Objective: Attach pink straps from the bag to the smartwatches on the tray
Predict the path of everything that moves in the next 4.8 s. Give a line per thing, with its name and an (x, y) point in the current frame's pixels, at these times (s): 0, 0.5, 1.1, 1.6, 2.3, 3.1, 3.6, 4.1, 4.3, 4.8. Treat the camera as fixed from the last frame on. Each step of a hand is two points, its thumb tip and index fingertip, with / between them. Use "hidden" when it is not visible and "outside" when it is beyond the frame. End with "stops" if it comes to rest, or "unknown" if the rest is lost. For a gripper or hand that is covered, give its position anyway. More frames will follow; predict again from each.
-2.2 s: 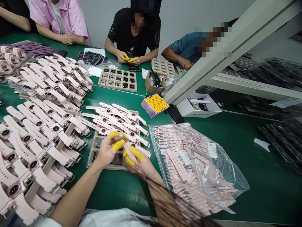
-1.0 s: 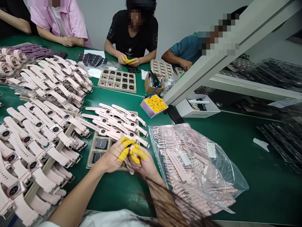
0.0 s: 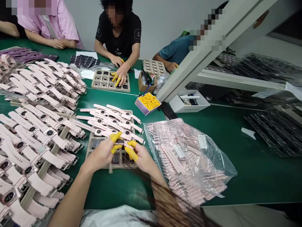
smartwatch body: (120, 143) (113, 144) (115, 142) stops
smartwatch body: hidden hidden hidden (101, 143) (119, 141) (125, 143) (125, 144) (98, 130) (113, 136) (124, 145)
pink perforated strap: (110, 163) (98, 135) stops
pink buckle strap: (130, 146) (124, 150) (127, 147) stops
pink perforated strap: hidden hidden hidden (175, 148) (134, 161) (131, 148) (132, 150) (114, 142) (122, 153) (126, 161)
left hand: (113, 146)/(121, 133) (98, 141)/(106, 142) (95, 148)/(98, 142) (100, 145)/(101, 143) (120, 144)/(124, 137) (123, 146)/(130, 138) (125, 148)/(130, 141) (102, 129)/(100, 129) (116, 136)/(116, 131) (122, 150)/(130, 140)
right hand: (126, 148)/(125, 149) (128, 149)/(126, 149) (175, 162)/(177, 157) (182, 158)/(178, 153) (133, 146)/(130, 152) (129, 145)/(128, 149) (129, 144)/(129, 151) (126, 150)/(125, 158) (130, 147)/(130, 149) (127, 147)/(129, 152)

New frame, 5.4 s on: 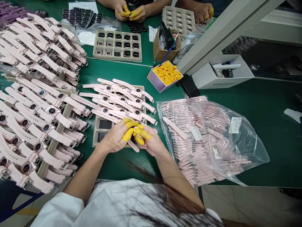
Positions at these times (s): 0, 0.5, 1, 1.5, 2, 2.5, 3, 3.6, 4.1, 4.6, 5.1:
smartwatch body: (132, 128) (108, 124) (105, 122) (114, 108) stops
smartwatch body: hidden hidden hidden hidden hidden (133, 137) (129, 121) (130, 122) (133, 121) (129, 123) (96, 104)
pink perforated strap: (134, 146) (88, 118) (87, 115) (99, 100) stops
pink buckle strap: (137, 131) (126, 128) (115, 125) (124, 113) stops
pink perforated strap: hidden hidden hidden (172, 120) (172, 105) (173, 106) (179, 119) (138, 129) (141, 130) (141, 135) (119, 119)
left hand: (132, 131)/(140, 124) (92, 128)/(101, 123) (90, 116)/(96, 118) (133, 138)/(136, 134) (142, 140)/(139, 135) (138, 140)/(141, 137) (138, 119)/(137, 119) (129, 124)/(138, 117) (131, 126)/(138, 116) (135, 123)/(133, 119) (110, 104)/(104, 105)
right hand: (135, 128)/(136, 134) (131, 130)/(127, 129) (121, 129)/(121, 127) (176, 127)/(180, 126) (177, 114)/(173, 110) (178, 113)/(173, 112) (184, 117)/(171, 120) (137, 126)/(134, 132) (140, 122)/(139, 130) (139, 123)/(134, 128) (138, 128)/(136, 136)

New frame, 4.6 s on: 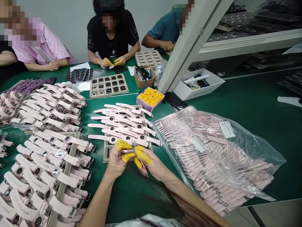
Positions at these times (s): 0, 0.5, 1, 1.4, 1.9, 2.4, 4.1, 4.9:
smartwatch body: (127, 151) (97, 141) (132, 150) (133, 151) (133, 150) (133, 149) (144, 149) (144, 149)
pink perforated strap: (141, 161) (119, 150) (139, 166) (138, 168) (138, 166) (136, 169) (129, 143) (129, 143)
pink buckle strap: hidden hidden (138, 155) (138, 156) (138, 154) (141, 153) (157, 155) (157, 155)
left hand: (132, 152)/(131, 147) (107, 139)/(104, 140) (127, 154)/(134, 145) (129, 153)/(136, 145) (131, 156)/(136, 144) (132, 157)/(134, 142) (129, 152)/(125, 153) (123, 152)/(124, 152)
right hand: (136, 150)/(134, 156) (136, 156)/(138, 163) (134, 154)/(136, 158) (134, 154)/(135, 157) (135, 149)/(137, 156) (136, 151)/(137, 155) (200, 127)/(202, 122) (187, 156)/(185, 143)

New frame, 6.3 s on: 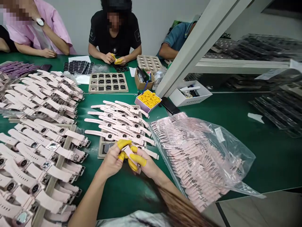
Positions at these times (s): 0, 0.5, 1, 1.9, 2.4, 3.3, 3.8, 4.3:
smartwatch body: (125, 147) (126, 149) (129, 145) (120, 146) (128, 148) (130, 150) (128, 152) (125, 149)
pink perforated strap: (132, 157) (133, 158) (136, 153) (136, 161) (132, 169) (129, 169) (125, 170) (111, 146)
pink buckle strap: hidden hidden hidden hidden (134, 152) (136, 153) (140, 155) (139, 154)
left hand: (124, 152)/(132, 142) (124, 153)/(134, 143) (126, 151)/(132, 141) (123, 146)/(122, 142) (128, 153)/(134, 144) (129, 155)/(135, 146) (124, 157)/(132, 145) (107, 148)/(116, 145)
right hand: (129, 154)/(126, 156) (130, 153)/(128, 158) (134, 148)/(133, 154) (129, 151)/(127, 160) (132, 153)/(132, 158) (132, 151)/(133, 158) (132, 157)/(132, 158) (142, 157)/(141, 157)

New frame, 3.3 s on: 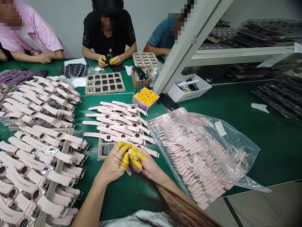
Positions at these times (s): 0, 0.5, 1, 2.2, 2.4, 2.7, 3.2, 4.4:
smartwatch body: (107, 149) (107, 149) hidden hidden (107, 148) (113, 143) (122, 149) (117, 149)
pink perforated strap: (128, 169) (128, 170) (111, 148) (112, 144) stops
pink perforated strap: hidden hidden hidden (185, 140) (176, 143) (135, 148) (129, 156) (132, 160)
left hand: (128, 156)/(132, 146) (123, 158)/(130, 146) (105, 150)/(114, 146) (106, 150)/(104, 146) (101, 152)/(104, 148) (114, 147)/(113, 142) (119, 155)/(128, 143) (119, 149)/(118, 145)
right hand: (130, 151)/(132, 158) (129, 157)/(131, 158) (141, 156)/(140, 157) (186, 135)/(186, 132) (179, 134)/(179, 130) (136, 142)/(133, 145) (124, 152)/(125, 159) (126, 151)/(124, 157)

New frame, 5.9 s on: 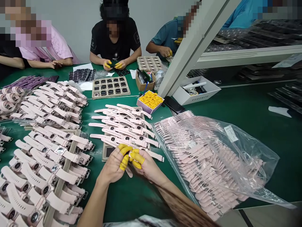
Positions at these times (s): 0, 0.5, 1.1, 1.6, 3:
smartwatch body: (113, 139) (113, 139) (113, 139) (113, 139) (112, 133)
smartwatch body: (128, 153) (129, 154) (114, 151) (112, 153) (111, 147)
pink perforated strap: (116, 145) (116, 145) (116, 145) (116, 145) (116, 139)
pink perforated strap: (129, 171) (130, 172) (99, 149) (94, 150) (89, 141)
pink buckle strap: (132, 157) (134, 157) (130, 154) (123, 155) (125, 150)
left hand: (128, 157)/(135, 147) (128, 158)/(135, 148) (106, 149)/(110, 143) (99, 146)/(107, 142) (111, 153)/(111, 150)
right hand: (130, 153)/(132, 159) (130, 153)/(131, 159) (133, 153)/(131, 154) (128, 154)/(127, 157) (170, 130)/(166, 129)

